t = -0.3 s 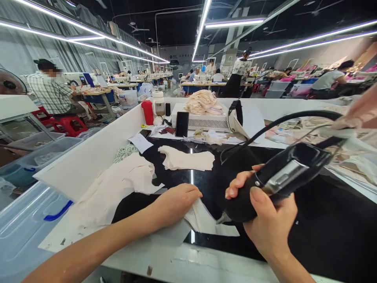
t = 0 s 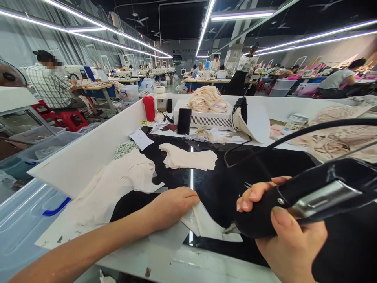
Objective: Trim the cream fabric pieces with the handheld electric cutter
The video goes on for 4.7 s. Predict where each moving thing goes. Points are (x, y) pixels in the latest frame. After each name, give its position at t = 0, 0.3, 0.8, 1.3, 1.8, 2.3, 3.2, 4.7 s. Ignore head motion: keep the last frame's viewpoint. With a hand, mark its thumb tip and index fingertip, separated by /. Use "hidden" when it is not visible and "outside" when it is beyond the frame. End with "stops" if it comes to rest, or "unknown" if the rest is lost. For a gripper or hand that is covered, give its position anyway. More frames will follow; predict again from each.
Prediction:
black handheld electric cutter: (306, 200) (300, 202) (274, 162) (254, 156) (257, 158) (258, 164) (270, 168) (302, 180)
left hand: (188, 202)/(197, 205) (189, 204)/(199, 205) (190, 205)/(201, 205) (192, 206)/(202, 206) (191, 206)/(202, 207) (190, 206)/(200, 209) (195, 218)/(202, 222) (193, 217)/(205, 220)
right hand: (271, 202)/(274, 185) (272, 205)/(276, 185) (245, 164)/(257, 158) (227, 157)/(241, 153) (229, 160)/(243, 155) (230, 165)/(243, 159) (238, 171)/(250, 163) (257, 181)/(271, 172)

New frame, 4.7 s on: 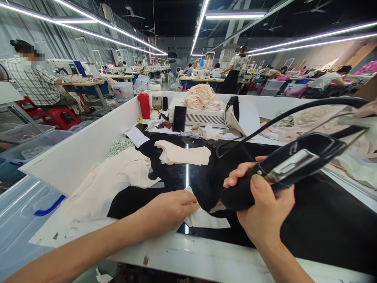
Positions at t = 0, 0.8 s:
black handheld electric cutter: (283, 169) (302, 187)
cream fabric piece: (191, 214) (177, 207)
left hand: (188, 209)/(199, 212) (198, 225)/(207, 222)
right hand: (245, 172)/(257, 163) (258, 189)/(271, 181)

